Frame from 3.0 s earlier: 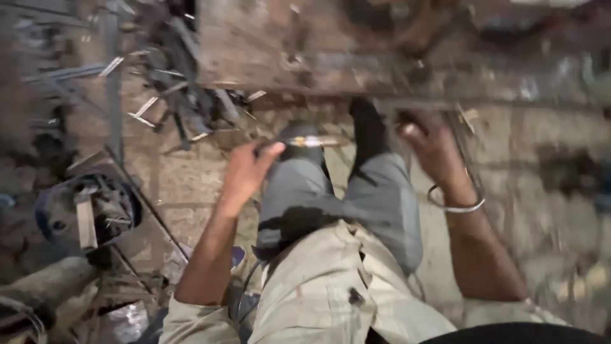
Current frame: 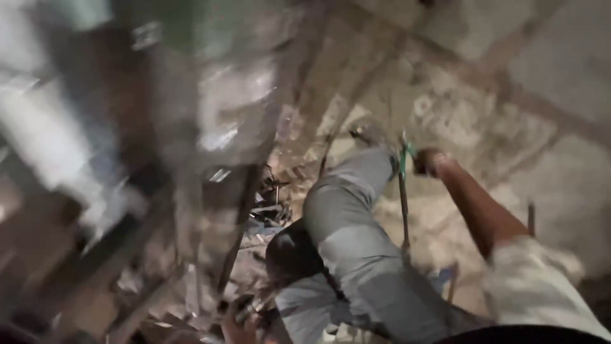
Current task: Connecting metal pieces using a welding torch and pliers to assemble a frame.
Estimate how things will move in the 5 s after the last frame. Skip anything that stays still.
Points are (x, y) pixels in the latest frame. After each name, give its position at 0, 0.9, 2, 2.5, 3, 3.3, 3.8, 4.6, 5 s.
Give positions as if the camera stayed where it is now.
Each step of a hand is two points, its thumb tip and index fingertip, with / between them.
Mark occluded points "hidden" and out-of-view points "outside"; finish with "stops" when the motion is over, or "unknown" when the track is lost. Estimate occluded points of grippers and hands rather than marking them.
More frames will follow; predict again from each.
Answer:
MIG welding torch: (244, 311) outside outside outside outside outside outside outside outside
green-handled pliers: (405, 153) (277, 217) (278, 215) (278, 215) (278, 215) (278, 215) (278, 215) (278, 215) (289, 186)
copper torch nozzle: hidden outside outside outside (224, 339) (222, 283) (230, 271) stops
left hand: (246, 334)/(246, 320) outside outside outside outside outside outside outside outside
right hand: (413, 154)/(414, 158) (315, 204)/(315, 196) (240, 314)/(239, 297) outside (211, 332)/(224, 323) (221, 288)/(212, 280) (230, 275)/(215, 265) (286, 213)/(264, 196) (322, 191)/(291, 179)

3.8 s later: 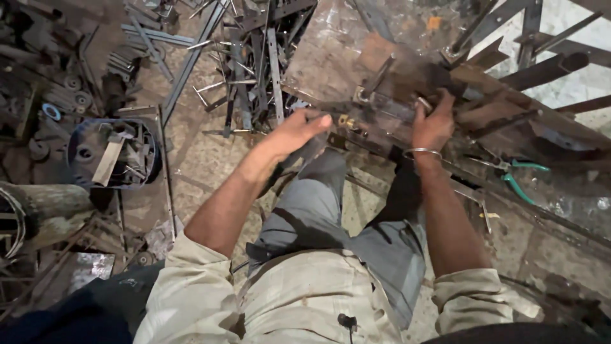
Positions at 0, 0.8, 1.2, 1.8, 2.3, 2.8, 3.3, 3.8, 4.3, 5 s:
MIG welding torch: (317, 117) (319, 117) (320, 114) (330, 139) (335, 128) (323, 128) (316, 138) (317, 141) (312, 142) (318, 150)
green-handled pliers: (509, 170) (509, 170) (508, 172) (527, 220) (414, 152) (400, 157) (413, 159) (416, 157) (435, 158) (431, 171)
left hand: (329, 119)/(329, 128) (333, 122)/(328, 123) (334, 114)/(329, 126) (335, 156)/(329, 145) (343, 149)/(342, 143) (331, 151)/(331, 146) (327, 162)/(321, 155) (327, 165)/(319, 160) (319, 164)/(313, 159) (327, 175)/(318, 167)
right hand: (418, 104)/(439, 90) (493, 176)/(519, 160) (494, 197)/(508, 171) (517, 223)/(514, 221) (418, 166)/(401, 164) (392, 174)/(376, 164) (399, 177)/(388, 166) (396, 172)/(394, 165) (423, 167)/(426, 170) (424, 194)/(408, 199)

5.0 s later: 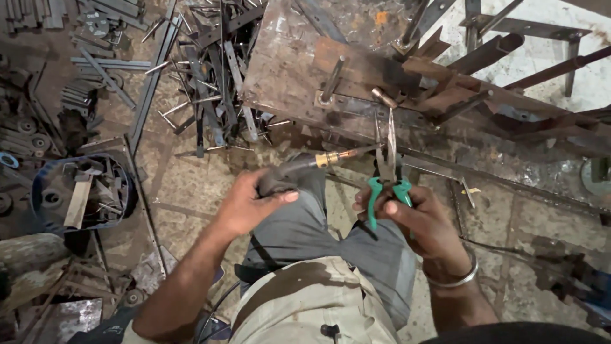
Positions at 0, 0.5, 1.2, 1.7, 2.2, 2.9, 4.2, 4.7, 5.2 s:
MIG welding torch: (280, 175) (282, 176) (283, 178) (288, 178) (229, 169) (291, 189) (295, 182) (304, 190) (300, 165)
green-handled pliers: (389, 182) (389, 178) (391, 181) (397, 181) (551, 200) (412, 221) (395, 217) (399, 206) (466, 184)
left hand: (294, 199)/(284, 191) (295, 199)/(283, 193) (295, 201)/(283, 196) (301, 203)/(290, 191) (248, 179)/(243, 178) (293, 206)/(298, 208) (306, 200)/(303, 203) (307, 202)/(302, 200) (308, 181)/(305, 179)
right hand: (387, 206)/(374, 211) (378, 203)/(373, 191) (378, 202)/(379, 192) (379, 192)/(397, 201) (528, 191)/(521, 194) (395, 237)/(404, 226) (384, 231)/(385, 222) (392, 214)/(405, 214) (460, 191)/(471, 189)

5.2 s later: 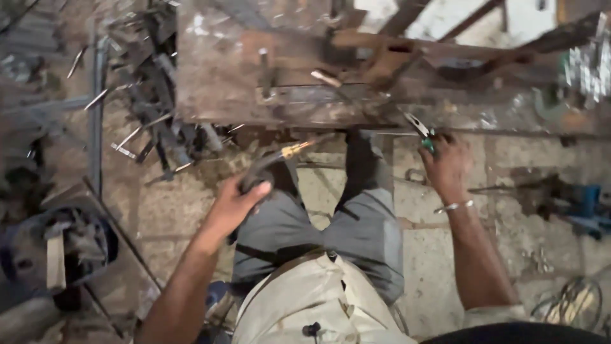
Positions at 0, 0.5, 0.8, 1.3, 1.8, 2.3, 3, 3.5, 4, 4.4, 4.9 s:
MIG welding torch: (256, 173) (271, 160) (281, 160) (272, 169) (274, 171) (266, 173) (255, 174) (257, 174) (263, 186) (262, 182) (261, 175)
green-handled pliers: (426, 139) (468, 101) (462, 94) stops
left hand: (266, 186)/(267, 184) (284, 175)/(281, 173) (292, 177)/(281, 178) (286, 187)/(279, 180) (286, 191)/(276, 186) (279, 191)/(271, 188) (268, 188)/(263, 184) (269, 188)/(264, 185) (271, 206)/(263, 190) (270, 206)/(265, 193) (269, 197)/(261, 195)
right hand: (426, 146)/(436, 140) (469, 113)/(475, 105) (379, 124)/(374, 134) (353, 154)/(357, 105) (337, 157)/(331, 142) (336, 157)/(337, 100) (369, 200)/(382, 145) (387, 307)/(372, 300) (332, 178)/(333, 162) (331, 195)/(339, 194) (340, 140)/(331, 141)

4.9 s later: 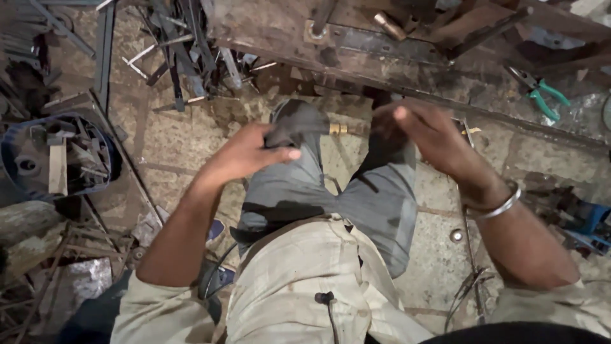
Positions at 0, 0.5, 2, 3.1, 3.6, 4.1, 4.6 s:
MIG welding torch: (291, 132) (291, 130) (285, 132) (291, 111) (308, 134) (308, 135) (295, 107)
left hand: (296, 158)/(285, 153) (296, 156)/(285, 147) (290, 151)/(283, 141) (299, 134)/(295, 109) (304, 158)/(295, 135) (308, 156)/(291, 136) (306, 134)/(289, 129)
right hand: (394, 114)/(379, 113) (364, 134)/(374, 136) (351, 151)/(353, 156) (411, 140)/(398, 146) (398, 141)/(384, 142) unknown

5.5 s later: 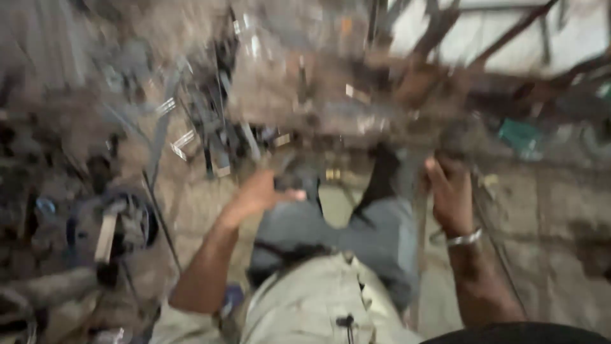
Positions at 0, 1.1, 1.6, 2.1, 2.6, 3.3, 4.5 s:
MIG welding torch: (294, 181) (300, 198) (292, 192) (295, 195) (296, 198) (271, 197) (291, 191)
left hand: (300, 200)/(290, 188) (305, 223)/(296, 212) (298, 213)/(290, 203) (299, 218)/(289, 210) (303, 221)/(294, 209) (274, 214)/(263, 207) (301, 207)/(295, 209)
right hand: (426, 162)/(424, 177) (361, 214)/(369, 210) (440, 152)/(417, 158) (399, 158)/(403, 171) (369, 195)/(363, 197) (368, 204)/(382, 180) (381, 226)/(377, 219)

